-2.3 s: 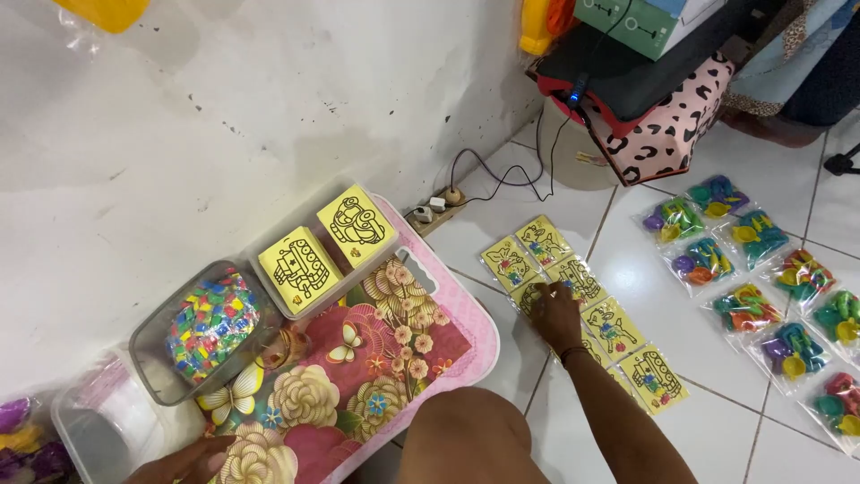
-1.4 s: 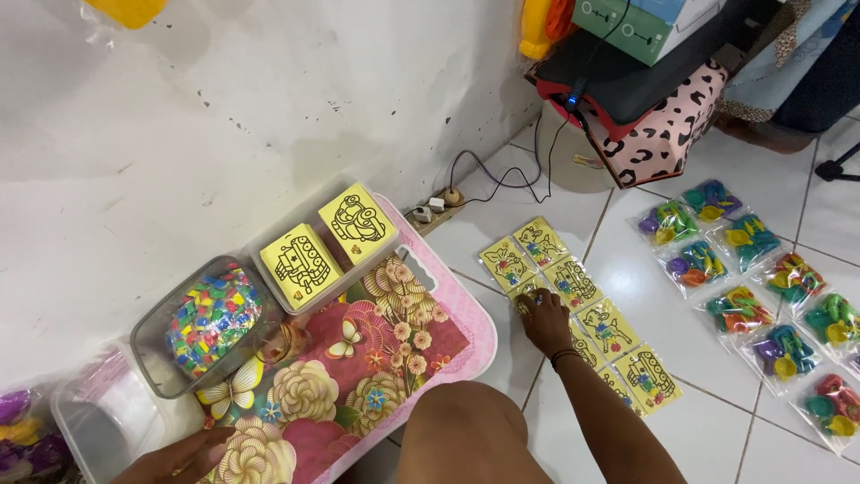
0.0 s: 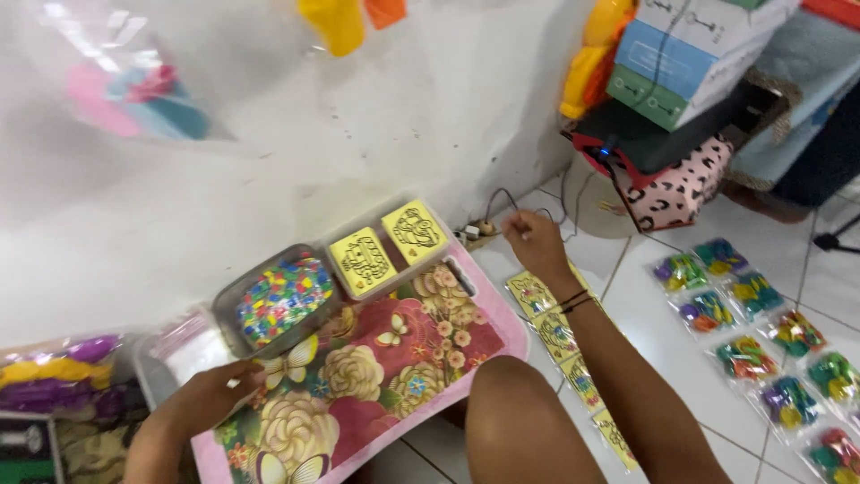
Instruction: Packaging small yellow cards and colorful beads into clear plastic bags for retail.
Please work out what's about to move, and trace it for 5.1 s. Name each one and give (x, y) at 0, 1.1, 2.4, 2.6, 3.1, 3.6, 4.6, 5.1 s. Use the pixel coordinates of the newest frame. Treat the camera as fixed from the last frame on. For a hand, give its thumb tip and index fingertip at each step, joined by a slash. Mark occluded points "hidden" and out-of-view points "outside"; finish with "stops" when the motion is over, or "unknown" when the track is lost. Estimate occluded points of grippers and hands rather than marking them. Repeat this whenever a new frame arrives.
small clear plastic bag: hidden hidden hidden hidden hidden (213, 345) (278, 336) (286, 294)
left hand: (262, 373)/(260, 375) (298, 357)/(295, 358) (220, 364)/(227, 334) (215, 363)/(230, 338) (239, 360)/(236, 345) (207, 345)/(215, 336) (256, 350)/(265, 345) (281, 350)/(277, 334)
right hand: (506, 231)/(506, 232) (400, 413)/(398, 408) (371, 404)/(374, 381) (369, 400)/(370, 378) (375, 389)/(378, 371) (373, 388)/(375, 370) (309, 342)/(281, 318) (321, 312)/(279, 286)

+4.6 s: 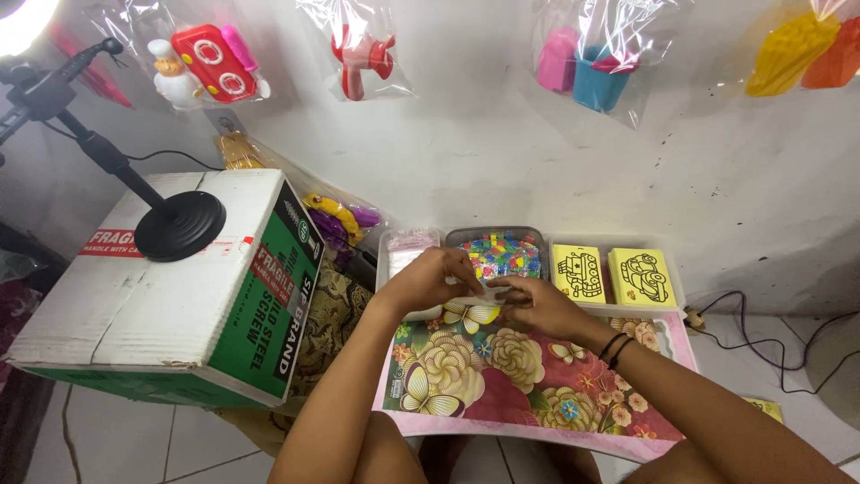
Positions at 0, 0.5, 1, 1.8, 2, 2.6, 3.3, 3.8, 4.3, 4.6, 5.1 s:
small clear plastic bag: (486, 293) (507, 264) (501, 264) (493, 301) (493, 308) (499, 314) (491, 311) stops
left hand: (469, 293)/(479, 294) (473, 305)/(468, 289) (483, 277)/(481, 274) (475, 305)/(477, 305) (475, 306)/(476, 306) (478, 300)/(478, 311) (466, 319)/(465, 313) (472, 315)/(467, 311) (469, 310)/(459, 306) stops
right hand: (506, 315)/(488, 280) (533, 297)/(512, 255) (538, 295)/(517, 256) (513, 313)/(506, 272) (512, 314)/(508, 313) (518, 303)/(519, 318) (526, 293)/(524, 294) (525, 303)/(513, 300) (533, 284)/(521, 295) (535, 282)/(523, 287) (537, 279)/(525, 280)

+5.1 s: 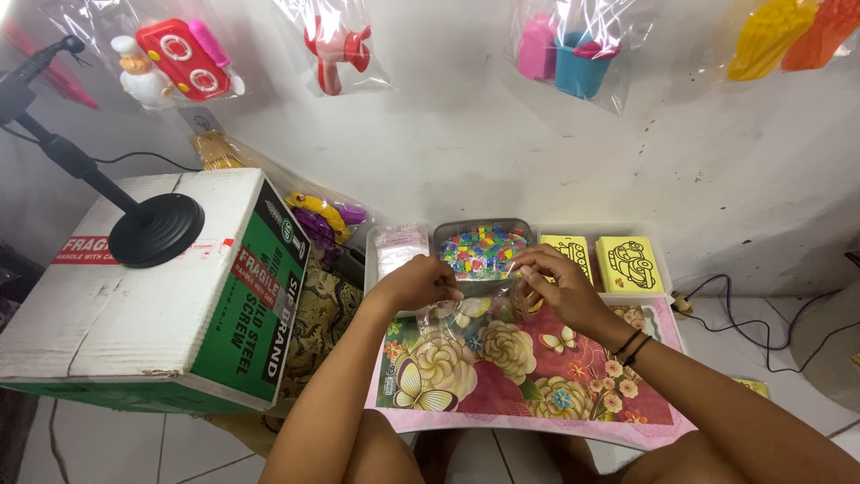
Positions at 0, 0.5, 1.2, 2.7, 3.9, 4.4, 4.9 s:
small clear plastic bag: (474, 302) (473, 305) (473, 300) (501, 298) (506, 300) (515, 305) (515, 302)
left hand: (458, 299)/(449, 296) (469, 297)/(463, 294) (477, 285)/(477, 289) (472, 306)/(468, 290) (477, 303)/(474, 290) (486, 309)/(483, 297) (487, 310)/(486, 297)
right hand: (526, 267)/(514, 269) (518, 291)/(504, 295) (519, 286)/(491, 269) (556, 261)/(538, 270) (593, 281)/(589, 267) (592, 281)/(594, 254) (598, 275)/(601, 251)

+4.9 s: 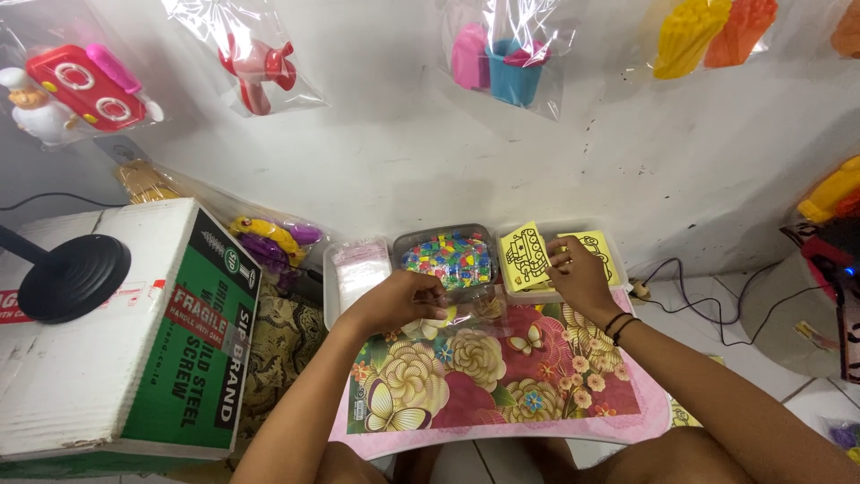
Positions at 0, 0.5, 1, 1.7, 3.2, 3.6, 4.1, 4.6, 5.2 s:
yellow card with tank drawing: (525, 255) (526, 256) (524, 256) (525, 261) (516, 262) (511, 269) (505, 280) stops
small clear plastic bag: (469, 308) (468, 309) (466, 309) (462, 310) (456, 309) (453, 310) stops
left hand: (443, 320)/(441, 306) (439, 317)/(438, 307) (436, 318)/(433, 307) (430, 316)/(428, 307) (427, 316)/(423, 308) (426, 316)/(424, 306) (424, 314)/(424, 305) (425, 309)/(422, 300) (421, 306)/(422, 300)
right hand: (550, 270)/(551, 247) (552, 272)/(552, 251) (553, 277)/(551, 251) (542, 280)/(542, 264) (530, 266)/(525, 243) (527, 280)/(528, 231) (537, 270)/(531, 248) stops

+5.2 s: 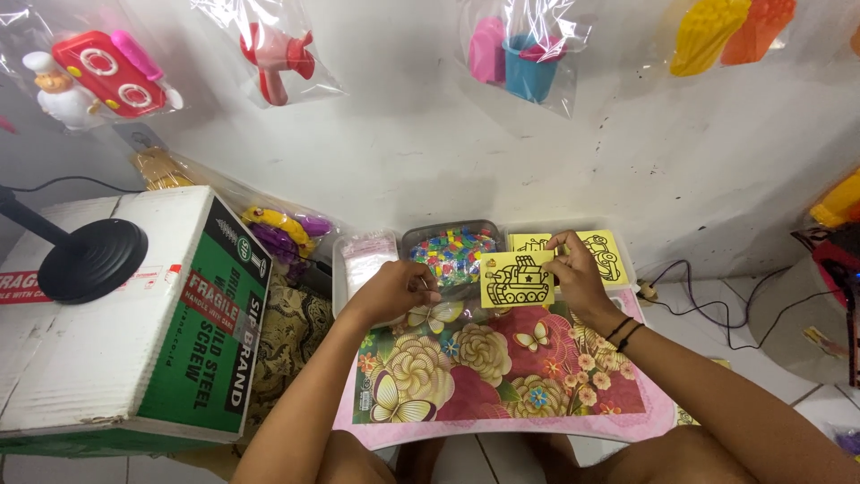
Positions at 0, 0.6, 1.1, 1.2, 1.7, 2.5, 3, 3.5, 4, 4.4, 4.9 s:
yellow card with tank drawing: (517, 280) (510, 289) (506, 293) (504, 294) (490, 302) (480, 302) (473, 293) (468, 297) (467, 300) (465, 305) (459, 309)
small clear plastic bag: (461, 309) (458, 309) (455, 310) (454, 311) (456, 313) (469, 307) (481, 296) (484, 296) (483, 298) stops
left hand: (432, 301)/(432, 295) (433, 300)/(436, 295) (442, 304)/(441, 299) (443, 303)/(442, 299) (447, 305)/(446, 296) (451, 304)/(452, 295) (444, 294)/(446, 287) (445, 294)/(447, 286) (450, 297)/(451, 291) stops
right hand: (546, 265)/(546, 248) (539, 269)/(537, 254) (534, 273)/(529, 257) (532, 274)/(526, 258) (518, 279)/(513, 265) (509, 282)/(504, 265) (521, 263)/(507, 262) (516, 266)/(502, 266) (513, 266)/(498, 273) (511, 266)/(498, 278) (504, 270)/(491, 283)

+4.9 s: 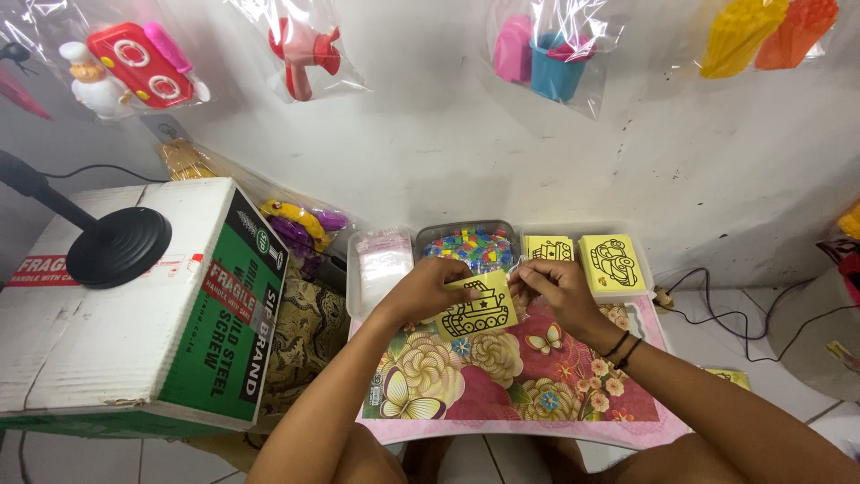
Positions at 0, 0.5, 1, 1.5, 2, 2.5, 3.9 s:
yellow card with tank drawing: (476, 307) (466, 309) (468, 317) (465, 317) (443, 314) stops
left hand: (472, 295)/(472, 290) (473, 298)/(469, 294) (470, 305)/(470, 297) (468, 306)/(468, 296) (446, 303)/(445, 294) (445, 302)/(443, 296) (452, 304)/(452, 294)
right hand: (523, 269)/(509, 282) (517, 274)/(504, 288) (511, 280)/(502, 290) (507, 286)/(498, 293) (507, 290)/(500, 292) (528, 290)/(520, 283) (520, 325)/(516, 320)

